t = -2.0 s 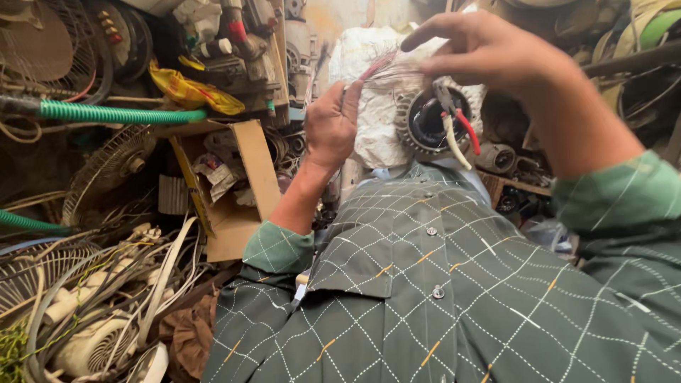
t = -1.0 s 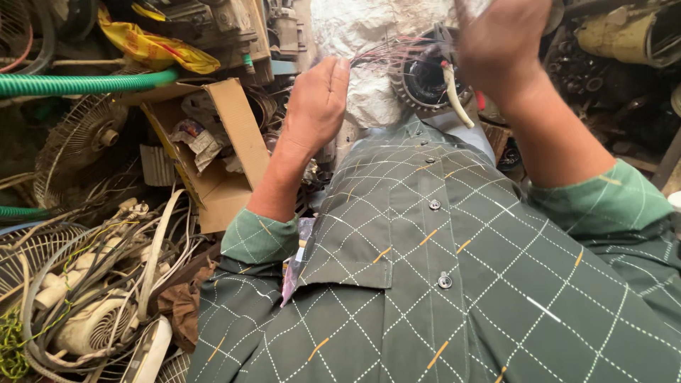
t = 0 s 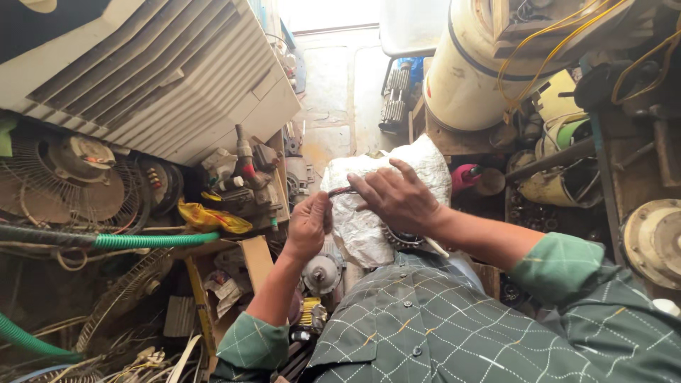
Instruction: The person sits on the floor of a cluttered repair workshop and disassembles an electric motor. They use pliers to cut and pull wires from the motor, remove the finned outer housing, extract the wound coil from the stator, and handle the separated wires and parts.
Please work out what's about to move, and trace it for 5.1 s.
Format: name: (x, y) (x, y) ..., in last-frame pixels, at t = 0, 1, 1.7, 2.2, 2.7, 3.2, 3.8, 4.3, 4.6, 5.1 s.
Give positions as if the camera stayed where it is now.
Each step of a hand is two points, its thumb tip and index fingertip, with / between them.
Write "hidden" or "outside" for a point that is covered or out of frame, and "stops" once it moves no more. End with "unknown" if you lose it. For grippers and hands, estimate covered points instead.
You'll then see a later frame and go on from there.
bundle of dark copper winding wire: (340, 191) (333, 222) (344, 224) (345, 224) (299, 205) (326, 215) (363, 228) (391, 216) (373, 206) (389, 210)
pliers with red and white handles: (434, 245) (434, 245) (434, 245) (434, 245) (434, 245) (434, 245) (434, 245) (434, 245) (434, 245) (442, 218)
left hand: (328, 198)/(330, 216) (291, 198)/(293, 186) (331, 222)/(325, 228) (339, 236)/(332, 223) (284, 207)/(297, 214) (322, 223)/(318, 221) (360, 243)/(360, 237) (372, 248)/(370, 242) (365, 230)/(366, 229) (381, 236)/(382, 235)
right hand: (360, 203)/(358, 176) (371, 226)/(376, 217) (357, 220)/(358, 211) (367, 196)/(366, 193) (344, 174)/(344, 164) (327, 209)/(339, 211) (394, 250)/(394, 243) (391, 221)/(390, 226) (429, 249)/(439, 222) (476, 253)/(477, 217)

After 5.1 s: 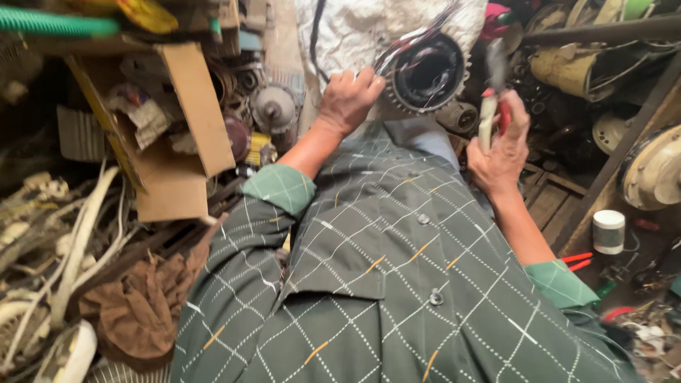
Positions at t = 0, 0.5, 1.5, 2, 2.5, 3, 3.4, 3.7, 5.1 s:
bundle of dark copper winding wire: (394, 53) (390, 60) (395, 48) (393, 42) (388, 48) (390, 43) (391, 44) (324, 30) (362, 49)
pliers with red and white handles: (494, 98) (435, 67) (413, 70) (415, 76) (415, 73) (414, 68) (428, 59) (453, 78) (418, 86)
left hand: (373, 87)/(374, 86) (381, 89)/(380, 87) (395, 78)/(392, 75) (386, 71)/(387, 69) (386, 76)/(387, 74) (384, 77)/(381, 76) (383, 77)/(384, 75) (337, 50)/(329, 34) (306, 35)/(296, 91)
right hand: (480, 138)/(509, 96) (453, 118)/(442, 66) (443, 117)/(423, 69) (439, 125)/(423, 80) (441, 124)/(420, 76) (445, 115)/(423, 68) (446, 102)/(433, 55) (444, 124)/(461, 78) (417, 37)/outside

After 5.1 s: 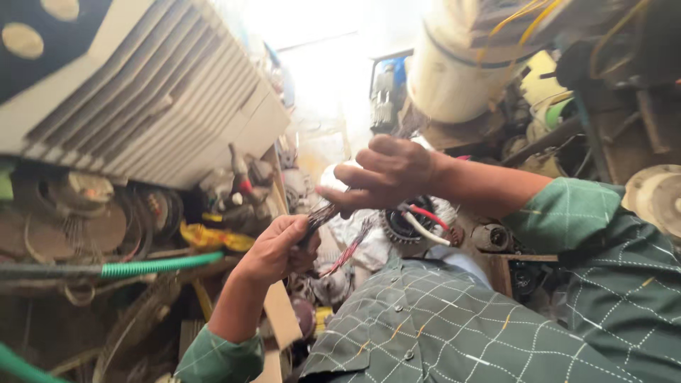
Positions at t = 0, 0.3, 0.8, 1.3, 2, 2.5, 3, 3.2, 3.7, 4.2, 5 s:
bundle of dark copper winding wire: (322, 216) (357, 213) (405, 162) (469, 192) outside outside (615, 337) (547, 263) (534, 260) (532, 243) (377, 213)
thin hank of dark wire: hidden hidden hidden hidden hidden hidden hidden hidden outside outside (416, 202)
left hand: (299, 220)/(303, 248) (349, 221)/(340, 238) (382, 189)/(383, 179) (459, 249)/(456, 197) (547, 379)/(569, 373) outside (563, 342)/(544, 333) (521, 287)/(511, 300) (510, 296)/(510, 287) (552, 313)/(540, 285) (402, 223)/(397, 224)
right hand: (341, 202)/(315, 191) (356, 217)/(354, 201) (428, 189)/(419, 203) (483, 253)/(472, 231) outside outside outside (625, 377)/(626, 368) outside outside (425, 192)/(421, 185)

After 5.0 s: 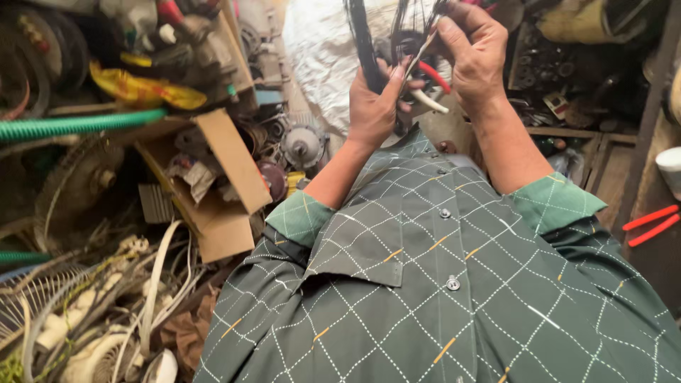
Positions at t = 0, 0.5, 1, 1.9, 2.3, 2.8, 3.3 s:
bundle of dark copper winding wire: (367, 53) (359, 52) (321, 55) (329, 54) (344, 55) (343, 63) (365, 65)
thin hank of dark wire: (426, 37) (385, 35) (353, 40) (382, 26) (375, 37) (375, 50) hidden
left hand: (400, 70)/(392, 71) (378, 63)/(373, 61) (345, 69)/(339, 69) (360, 58)/(353, 60) (372, 60)/(367, 53) (366, 75)/(361, 63) (365, 93)/(363, 74)
right hand: (442, 22)/(438, 10) (386, 40)/(390, 46) unknown

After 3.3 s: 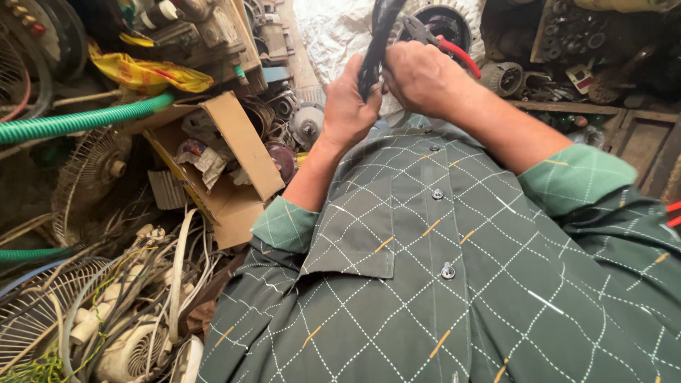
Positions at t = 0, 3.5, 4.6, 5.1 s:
round brown lid: hidden outside (505, 50) (488, 62)
left hand: (376, 82)/(374, 63) (527, 11)/(518, 26) (479, 91)/(473, 89) (467, 98)/(460, 97)
right hand: (388, 77)/(391, 65) outside outside outside

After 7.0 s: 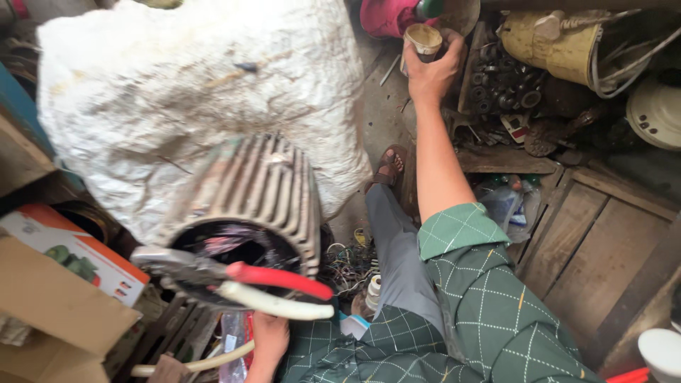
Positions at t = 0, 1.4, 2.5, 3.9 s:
small stained cup: (424, 43) outside (424, 37) (494, 26)
left hand: (288, 303)/(288, 299) (237, 294)/(148, 263) (238, 296)/(155, 258) (241, 288)/(164, 251)
right hand: (406, 33)/(445, 20) (454, 15)/outside (409, 21)/(450, 7) (473, 20)/outside

